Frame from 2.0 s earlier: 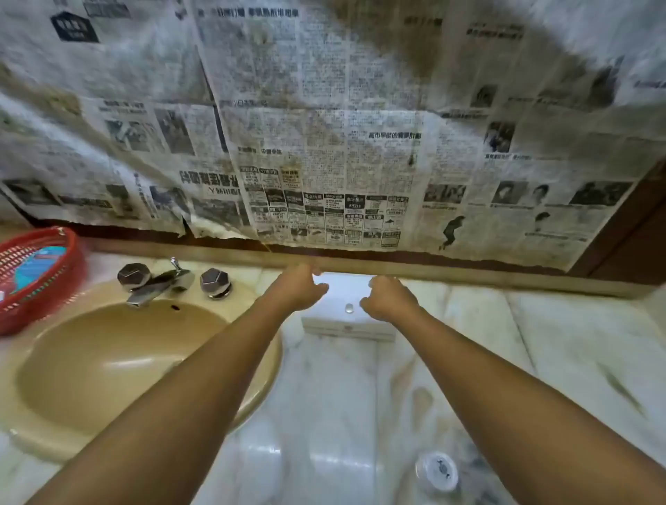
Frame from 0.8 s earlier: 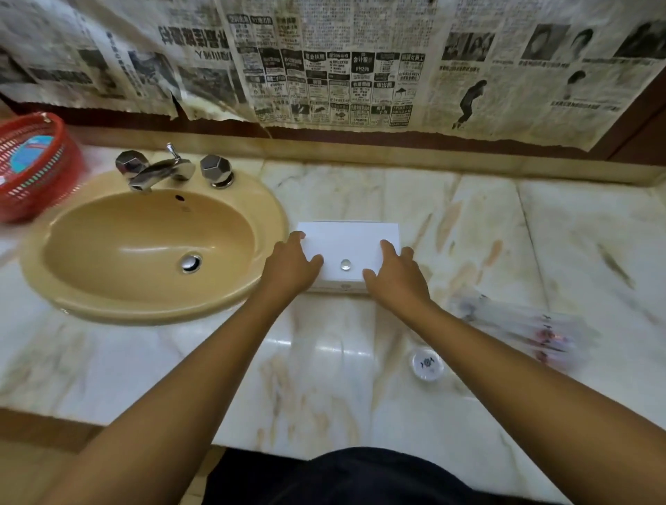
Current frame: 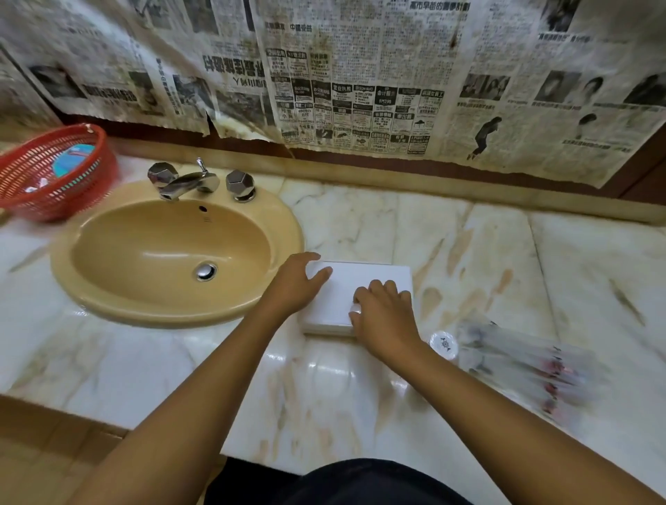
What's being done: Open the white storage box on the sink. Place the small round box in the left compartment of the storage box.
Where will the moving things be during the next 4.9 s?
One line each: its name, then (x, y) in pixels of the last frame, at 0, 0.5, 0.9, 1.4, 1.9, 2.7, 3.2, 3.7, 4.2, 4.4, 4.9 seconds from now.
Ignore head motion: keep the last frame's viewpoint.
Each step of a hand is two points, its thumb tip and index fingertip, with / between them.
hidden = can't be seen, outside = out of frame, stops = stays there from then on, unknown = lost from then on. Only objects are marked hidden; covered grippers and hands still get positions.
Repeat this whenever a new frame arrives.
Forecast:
small round white box: (443, 346) hidden hidden hidden hidden hidden (312, 318) (320, 320) (320, 320) (320, 320) hidden
left hand: (326, 268)/(319, 255) (315, 282)/(321, 267) (321, 253)/(320, 271) (316, 252)/(309, 273) (315, 251)/(309, 275) (313, 258)/(315, 270) stops
right hand: (353, 306)/(357, 300) (359, 262)/(365, 275) (367, 262)/(368, 263) (422, 327)/(417, 312) (431, 328)/(425, 307) (320, 308)/(318, 311) (322, 315)/(324, 320) (385, 301)/(376, 295) (436, 340)/(426, 319) (435, 334)/(427, 313) (324, 312)/(327, 306)

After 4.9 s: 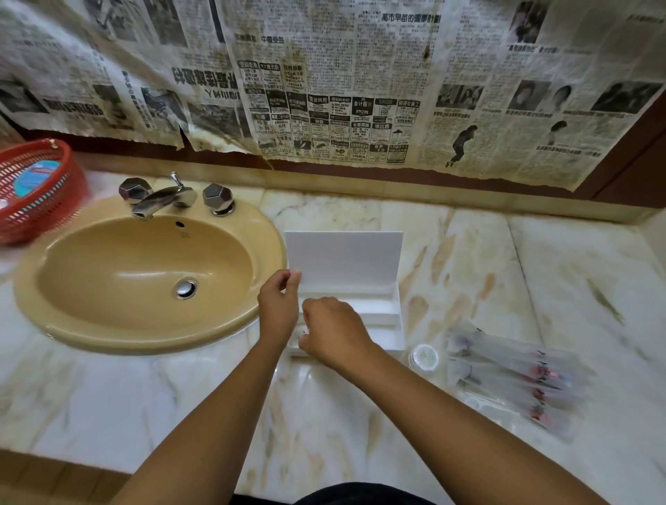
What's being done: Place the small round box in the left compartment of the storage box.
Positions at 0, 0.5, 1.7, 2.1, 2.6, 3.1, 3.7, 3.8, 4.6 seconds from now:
small round white box, greenish face: (425, 357) (425, 357) hidden hidden (358, 317) (330, 325) (302, 334) stops
right hand: (309, 331)/(312, 325) (314, 330)/(319, 334) (403, 331)/(393, 309) (428, 352)/(417, 332) (352, 321)/(359, 301) (317, 329)/(312, 334) (306, 330)/(306, 336) (309, 329)/(310, 328) (419, 400)/(407, 374)

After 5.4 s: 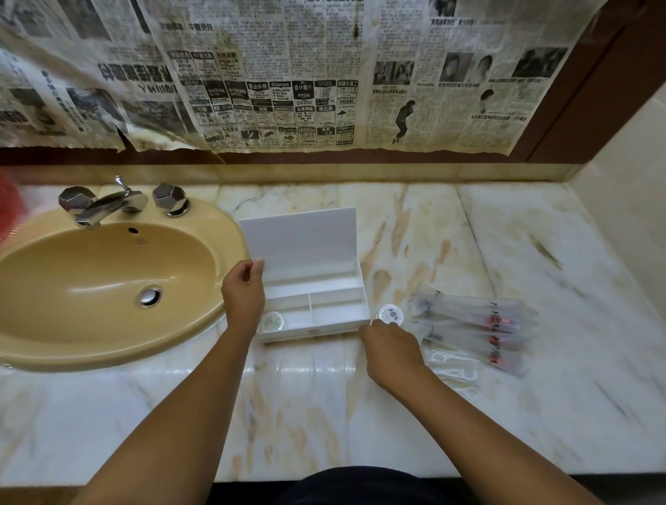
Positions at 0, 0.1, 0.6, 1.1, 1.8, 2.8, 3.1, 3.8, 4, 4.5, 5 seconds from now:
small round white box: hidden hidden (352, 318) (316, 318) (269, 318) (270, 319) (270, 319) hidden hidden hidden hidden
small round white box: (390, 315) (390, 315) (390, 315) (390, 315) (390, 315) (339, 290) (323, 282) (270, 314) stops
right hand: (383, 347)/(368, 333) (385, 345)/(368, 328) (363, 321)/(353, 312) (268, 308)/(267, 312) (277, 308)/(281, 306) (387, 309)/(378, 294) (317, 288)/(319, 272) (281, 314)/(279, 318) (283, 311)/(282, 315) (368, 288)/(357, 274) (389, 314)/(382, 299)

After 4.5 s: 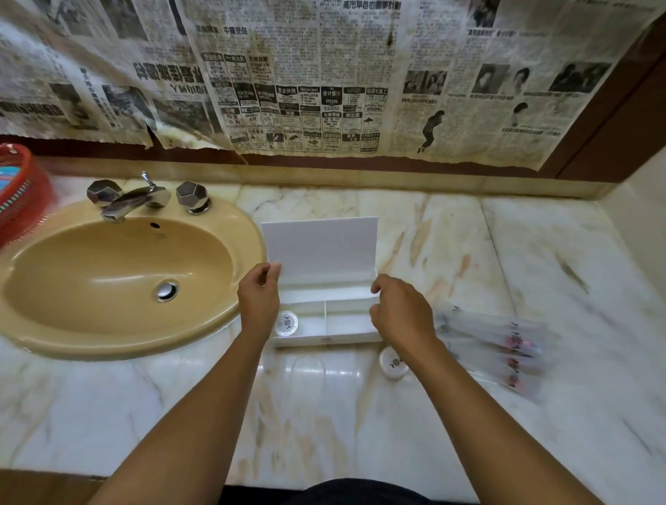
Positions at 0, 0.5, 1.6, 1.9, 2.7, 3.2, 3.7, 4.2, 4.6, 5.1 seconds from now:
small round white box: hidden hidden (400, 333) (400, 333) hidden hidden (390, 280) (279, 317) (284, 320) (287, 323)
right hand: (386, 300)/(375, 285) (406, 328)/(398, 312) (297, 319)/(293, 316) (294, 320)/(291, 320) (385, 299)/(375, 292) (397, 332)/(394, 317) (384, 285)/(387, 270) (281, 316)/(277, 312) (293, 319)/(293, 315) (326, 298)/(319, 285)

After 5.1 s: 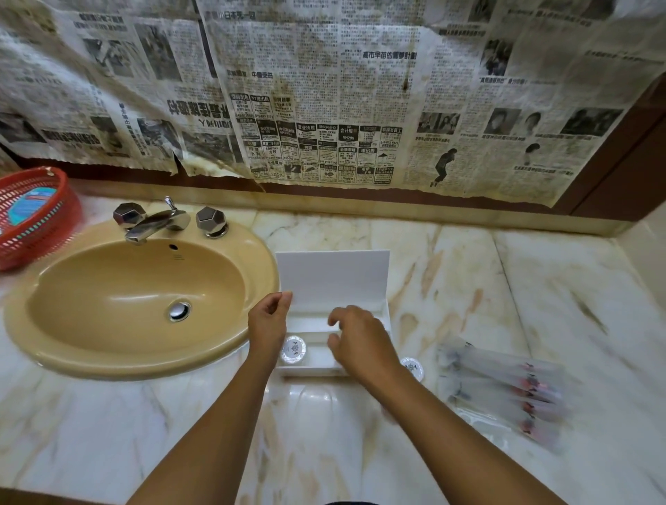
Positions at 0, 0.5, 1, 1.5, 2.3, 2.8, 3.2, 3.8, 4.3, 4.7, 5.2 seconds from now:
small round white box: (412, 369) (380, 360) (347, 352) (313, 343) (319, 355) (323, 361) (323, 361) (323, 361) hidden hidden hidden
small round white box: (404, 397) (404, 397) (404, 397) hidden hidden hidden hidden (345, 362) hidden hidden hidden
right hand: (335, 329)/(329, 316) (409, 366)/(407, 352) (407, 359)/(414, 345) (313, 348)/(320, 339) (324, 343)/(315, 333) (361, 365)/(353, 356) (407, 401)/(385, 381) (342, 366)/(341, 354) (316, 345)/(317, 343) (326, 345)/(320, 342) (335, 347)/(327, 350)

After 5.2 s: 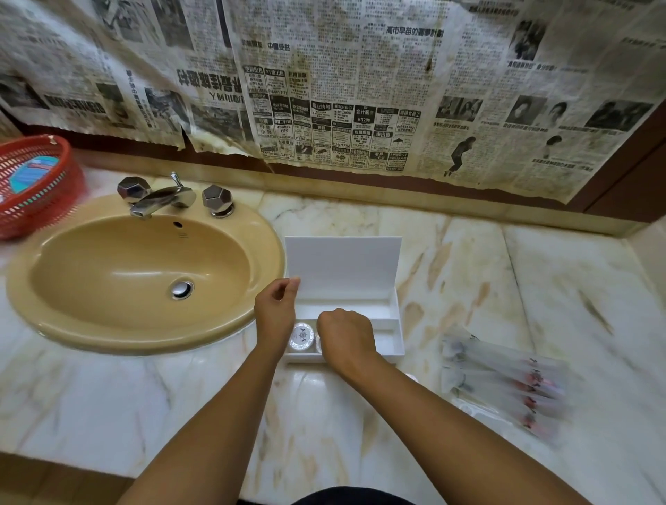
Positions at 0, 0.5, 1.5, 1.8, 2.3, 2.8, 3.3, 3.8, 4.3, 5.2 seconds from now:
small round white box: hidden hidden hidden hidden hidden (410, 379) (392, 368) (374, 358) (357, 348) (326, 340)
right hand: (341, 333)/(334, 335) (376, 360)/(358, 360) (337, 342)/(333, 326) (318, 325)/(317, 316) (345, 330)/(338, 324) (340, 332)/(336, 322) (361, 346)/(355, 346) (413, 390)/(399, 390) (362, 356)/(358, 342) (333, 330)/(338, 325)

